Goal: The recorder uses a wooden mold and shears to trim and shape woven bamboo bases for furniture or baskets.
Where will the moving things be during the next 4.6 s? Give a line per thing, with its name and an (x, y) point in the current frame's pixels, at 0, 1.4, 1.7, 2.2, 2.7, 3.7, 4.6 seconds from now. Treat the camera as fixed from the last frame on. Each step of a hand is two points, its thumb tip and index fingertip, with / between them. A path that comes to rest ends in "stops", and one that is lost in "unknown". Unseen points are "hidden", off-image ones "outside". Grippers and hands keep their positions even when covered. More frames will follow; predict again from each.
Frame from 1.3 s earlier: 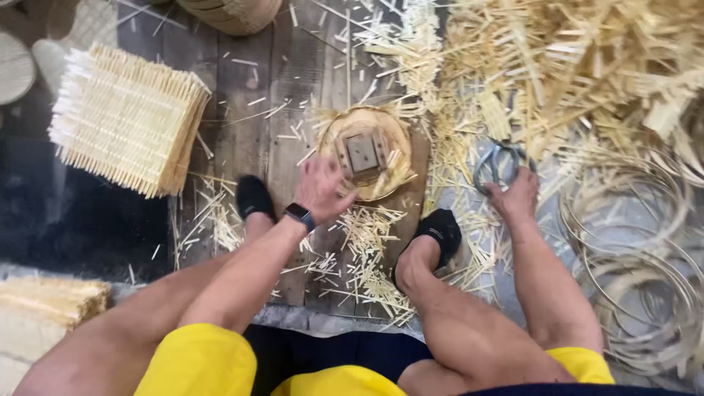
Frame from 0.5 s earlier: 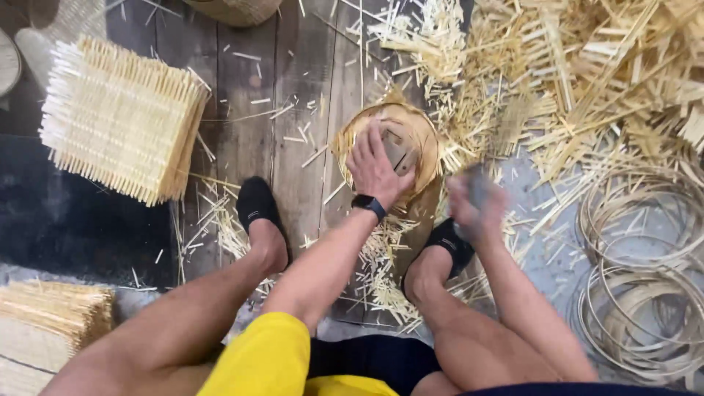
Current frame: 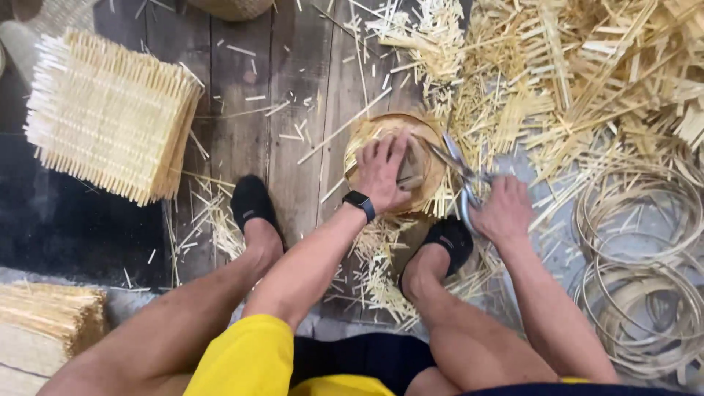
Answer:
large metal shears: (464, 176) (473, 161) (469, 154) (478, 163) (463, 146) (464, 156) (490, 147)
left hand: (410, 196)/(406, 131) (394, 191)/(393, 129) (383, 190)/(410, 135) (413, 190)/(381, 138) (397, 199)/(391, 139) (384, 198)/(399, 155) (398, 206)/(419, 165)
right hand: (464, 190)/(491, 177) (486, 169)/(499, 168) (483, 167)/(501, 164) (483, 172)/(502, 162) (471, 168)/(494, 153) (475, 164)/(490, 154) (493, 163)/(505, 158)

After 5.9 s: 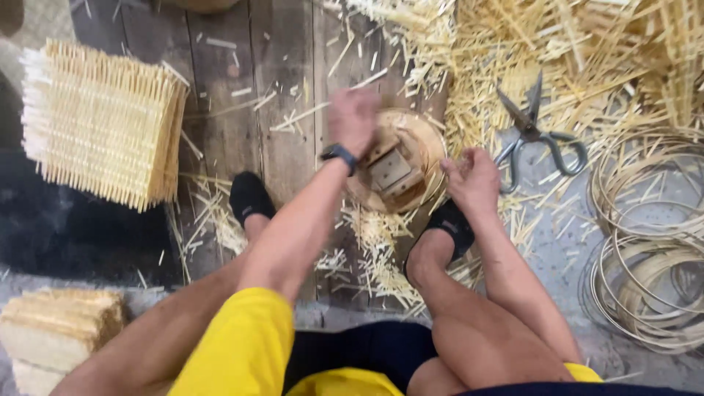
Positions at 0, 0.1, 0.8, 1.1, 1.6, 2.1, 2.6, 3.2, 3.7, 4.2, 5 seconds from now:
round wooden mold: (394, 163) (396, 161) (400, 145) (388, 141) (409, 132) (486, 155) (437, 156) (392, 135) (392, 134) (380, 138) hidden
round woven bamboo tray: (394, 162) (396, 160) (400, 145) (388, 141) (407, 120) (347, 130) (353, 82) outside outside hidden hidden
woven bamboo mat (tray base): hidden hidden hidden hidden hidden (98, 121) (98, 121) (98, 121) (98, 121) (97, 126) (384, 118)
left hand: (373, 102)/(370, 97) (352, 135)/(346, 139) (379, 187)/(384, 184) (360, 175)/(361, 166) (388, 141)/(388, 113) (309, 95)/(310, 93) (345, 152)/(353, 132) outside outside (159, 152)/(136, 131) (353, 167)/(339, 138)
right hand: (443, 163)/(459, 158) (439, 177)/(447, 174) (428, 183)/(428, 180) (430, 172)/(449, 161) (404, 161)/(412, 139) (512, 175)/(495, 159) (466, 180)/(453, 161) (470, 165)/(429, 172) (443, 154)/(424, 158) (428, 157)/(428, 128) (431, 142)/(439, 133)

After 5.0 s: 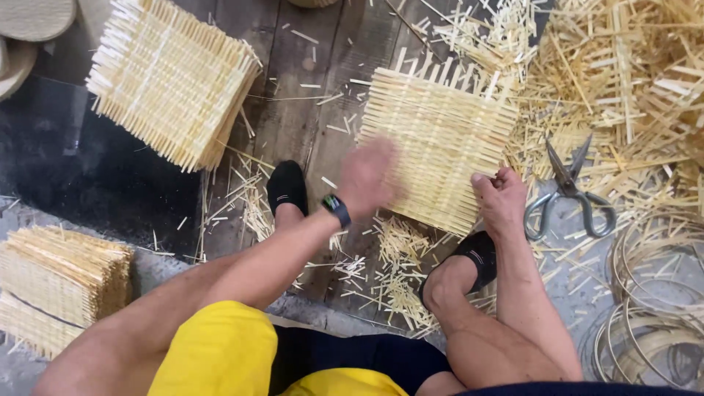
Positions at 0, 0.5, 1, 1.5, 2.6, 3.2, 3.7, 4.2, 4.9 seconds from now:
woven bamboo mat (tray base): (437, 145) (428, 147) (434, 148) (434, 148) (434, 148) (434, 148) (434, 148) (433, 153) (420, 148)
thin bamboo hoop: hidden outside outside (523, 259) (453, 181) (431, 154) (430, 154) (430, 163) (423, 155)
left hand: (401, 183)/(396, 153) (385, 152)/(374, 142) (385, 117)/(368, 87) (494, 167)/(508, 168) (398, 98)/(388, 125) (379, 140)/(376, 132) (379, 134)/(375, 129) (380, 140)/(375, 135) (439, 113)/(436, 117)
right hand: (475, 177)/(482, 170) (580, 210)/(595, 208) outside (558, 182)/(570, 159) (555, 140)/(529, 160) (487, 167)/(495, 163) (486, 166)/(492, 163) (488, 163)/(493, 161) (449, 137)/(455, 114)

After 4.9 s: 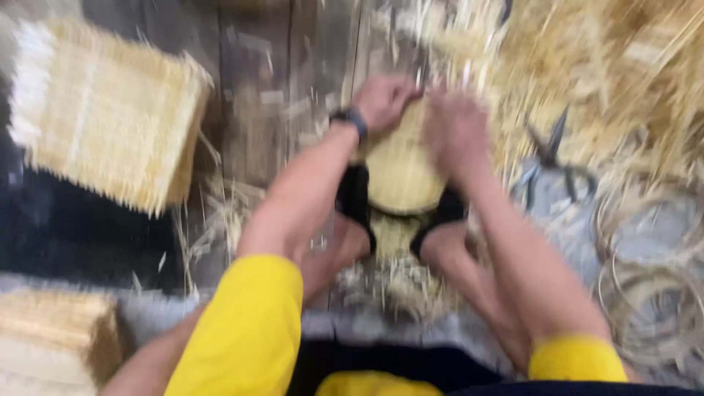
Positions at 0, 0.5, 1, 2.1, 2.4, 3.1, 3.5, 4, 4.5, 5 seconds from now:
large metal shears: (550, 163) (550, 163) (540, 188) (486, 163) (490, 159) (496, 160) (496, 159) (507, 167) (503, 158) (495, 159)
round wooden mold: hidden hidden (431, 172) (445, 171) (452, 174) (457, 171) (452, 176) (448, 175) (453, 168) (452, 176)
woven bamboo mat (tray base): (405, 152) (409, 172) (454, 195) (477, 181) (486, 184) (491, 178) (485, 182) (484, 182) (491, 175) (488, 183)
left hand: (416, 106)/(412, 110) (418, 92)/(408, 94) (393, 206)/(421, 203) (463, 189)/(445, 134) (451, 194)/(463, 140) (479, 200)/(466, 153) (455, 208)/(475, 172) (450, 218)/(477, 179) (460, 204)/(457, 137) (442, 217)/(474, 161)
right hand: (428, 129)/(432, 104) (472, 100)/(469, 96) (548, 214)/(574, 186) (494, 186)/(526, 171) (498, 178)/(529, 172) (501, 180)/(531, 168) (505, 174)/(534, 171) (521, 173)/(534, 171) (520, 173)/(534, 170) (500, 178)/(533, 171)

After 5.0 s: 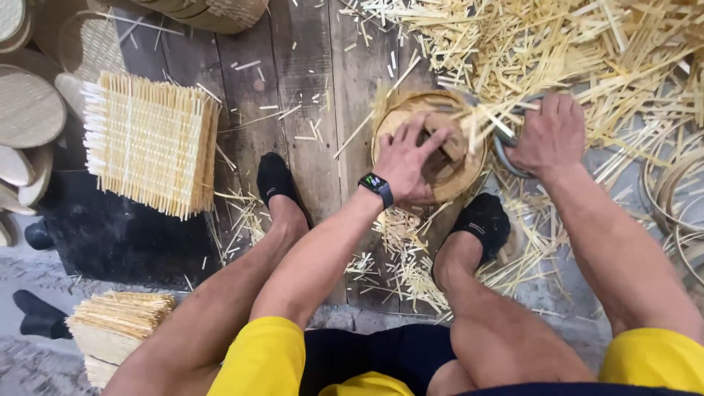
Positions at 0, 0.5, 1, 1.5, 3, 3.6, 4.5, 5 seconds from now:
large metal shears: (495, 119) (503, 124) (511, 114) (492, 120) (578, 98) stops
round wooden mold: (429, 145) (418, 137) (420, 133) (422, 143) (426, 156) (418, 143) (419, 112) (548, 140)
woven bamboo mat (tray base): (429, 145) (418, 136) (420, 133) (422, 143) (426, 155) (418, 143) (411, 98) (387, 124)
thin bamboo hoop: hidden hidden hidden hidden (426, 155) (418, 143) (411, 98) (387, 124)
left hand: (428, 191)/(448, 124) (444, 165)/(437, 106) (434, 170)/(454, 132) (433, 183)/(449, 168) (380, 141)/(372, 137) (393, 194)/(387, 194) (367, 102)/(377, 83) (345, 105)/(332, 94)
right hand: (505, 139)/(547, 124) (523, 124)/(549, 126) (526, 124)/(552, 122) (501, 137)/(537, 104) (479, 157)/(480, 163) (466, 167)/(465, 174) (406, 161)/(447, 101) (547, 181)/(605, 129)

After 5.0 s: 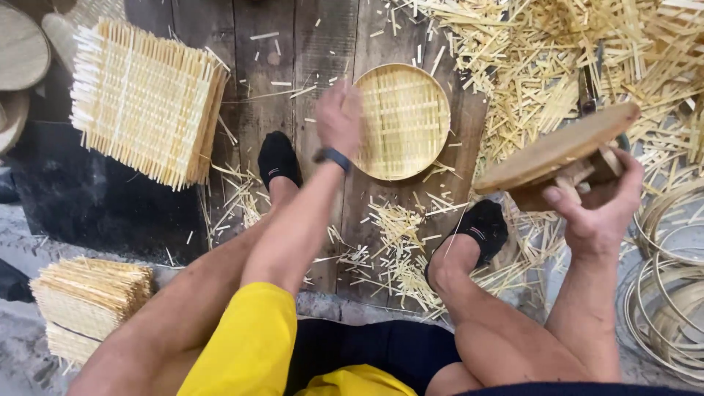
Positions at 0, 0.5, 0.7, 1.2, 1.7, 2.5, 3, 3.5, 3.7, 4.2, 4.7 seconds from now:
round wooden mold: (559, 154) (500, 154) (450, 140) (454, 139) (459, 140) (444, 133) (427, 117) hidden hidden hidden hidden
woven bamboo mat (tray base): (397, 121) (396, 67) outside outside outside hidden hidden hidden hidden hidden hidden
thin bamboo hoop: (397, 121) (396, 67) outside hidden hidden hidden hidden hidden hidden hidden hidden
square woven bamboo mat: (144, 102) (144, 102) (144, 102) (144, 102) (144, 102) (149, 109) (217, 83) (443, 117) stops
left hand: (359, 96)/(345, 83) (410, 130)/(417, 109) (374, 78)/(388, 64) outside outside (227, 145)/(190, 114) (270, 110)/(266, 114) (383, 125)/(366, 105) (374, 126)/(369, 122) (358, 115)/(336, 92) (471, 86)/(467, 65)
right hand: (554, 192)/(608, 151) (524, 184)/(524, 144) (478, 167)/(475, 140) (521, 165)/(498, 147) (519, 165)/(500, 150) (467, 173)/(464, 161) (526, 136)/(511, 130) (494, 139)/(502, 133) (491, 144)/(502, 144) (692, 253)/outside outside

